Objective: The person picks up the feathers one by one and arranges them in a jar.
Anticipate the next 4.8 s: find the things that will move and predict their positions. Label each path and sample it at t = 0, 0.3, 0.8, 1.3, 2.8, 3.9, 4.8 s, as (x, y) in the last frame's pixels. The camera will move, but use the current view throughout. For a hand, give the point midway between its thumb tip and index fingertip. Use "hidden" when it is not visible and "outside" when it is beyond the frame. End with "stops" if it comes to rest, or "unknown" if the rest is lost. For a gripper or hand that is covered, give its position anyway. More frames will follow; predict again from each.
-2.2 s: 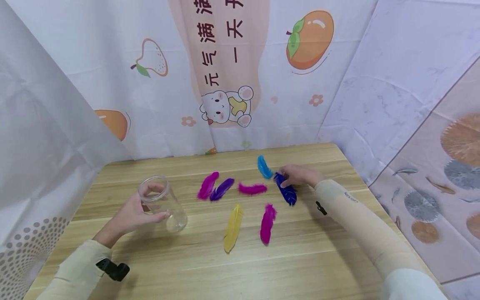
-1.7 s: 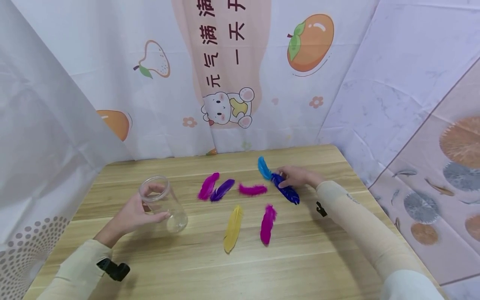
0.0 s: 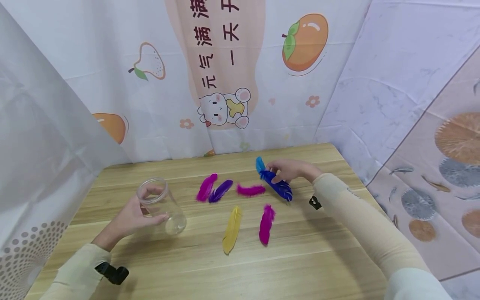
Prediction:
dark blue feather: (277, 185) (274, 185) (271, 185) (269, 185) (258, 184) (253, 188) (240, 185)
right hand: (269, 180) (266, 180) (263, 179) (261, 179) (249, 179) (244, 184) (232, 181)

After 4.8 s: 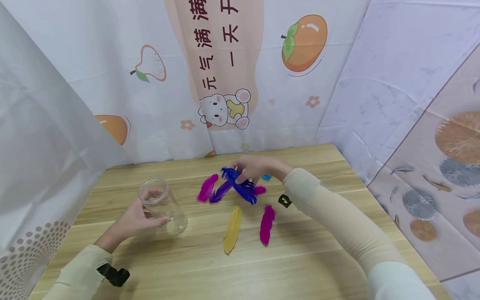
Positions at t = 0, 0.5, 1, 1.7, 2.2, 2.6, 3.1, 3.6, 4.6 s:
dark blue feather: (240, 185) (228, 181) (216, 179) (202, 180) (194, 180) (188, 178) (182, 179) (175, 178) (165, 171)
right hand: (232, 181) (217, 176) (206, 173) (192, 174) (182, 171) (179, 166) (173, 172) (167, 171) (156, 163)

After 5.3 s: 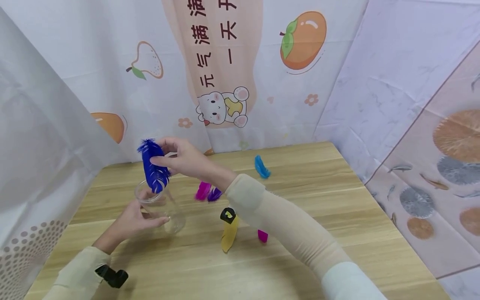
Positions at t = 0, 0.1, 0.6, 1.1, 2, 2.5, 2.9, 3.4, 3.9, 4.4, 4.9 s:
dark blue feather: (154, 166) (152, 168) (147, 173) (145, 176) (145, 177) (147, 178) (147, 178) (143, 176) (142, 177) (141, 177) (144, 184)
right hand: (145, 157) (142, 158) (137, 165) (134, 167) (136, 167) (137, 169) (138, 168) (135, 168) (134, 168) stops

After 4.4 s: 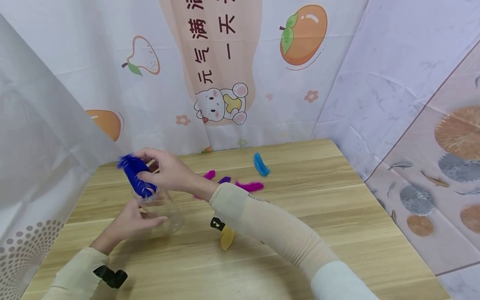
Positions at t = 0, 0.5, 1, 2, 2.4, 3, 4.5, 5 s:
dark blue feather: (138, 176) (142, 183) (170, 213) stops
magenta feather: (210, 175) (210, 175) (210, 175) (210, 175) (210, 175) (210, 175) (200, 192) (200, 193)
right hand: (129, 169) (130, 171) (134, 168) (173, 166) (183, 177) (194, 184) (198, 191) (198, 192)

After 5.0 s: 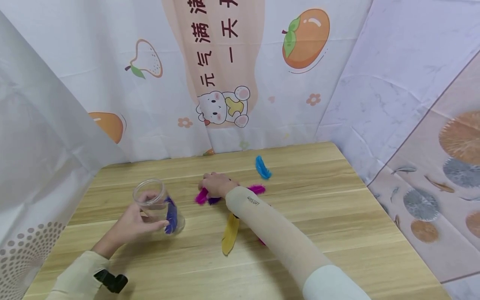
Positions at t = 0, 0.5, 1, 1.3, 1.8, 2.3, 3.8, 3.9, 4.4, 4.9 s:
magenta feather: (202, 196) (202, 197) (202, 196) (202, 196) (202, 197) (202, 197) (200, 193) (199, 190) (197, 185) (189, 183)
right hand: (200, 194) (200, 195) (203, 196) (203, 196) (203, 197) (203, 197) (203, 194) (200, 192) (188, 185) (181, 180)

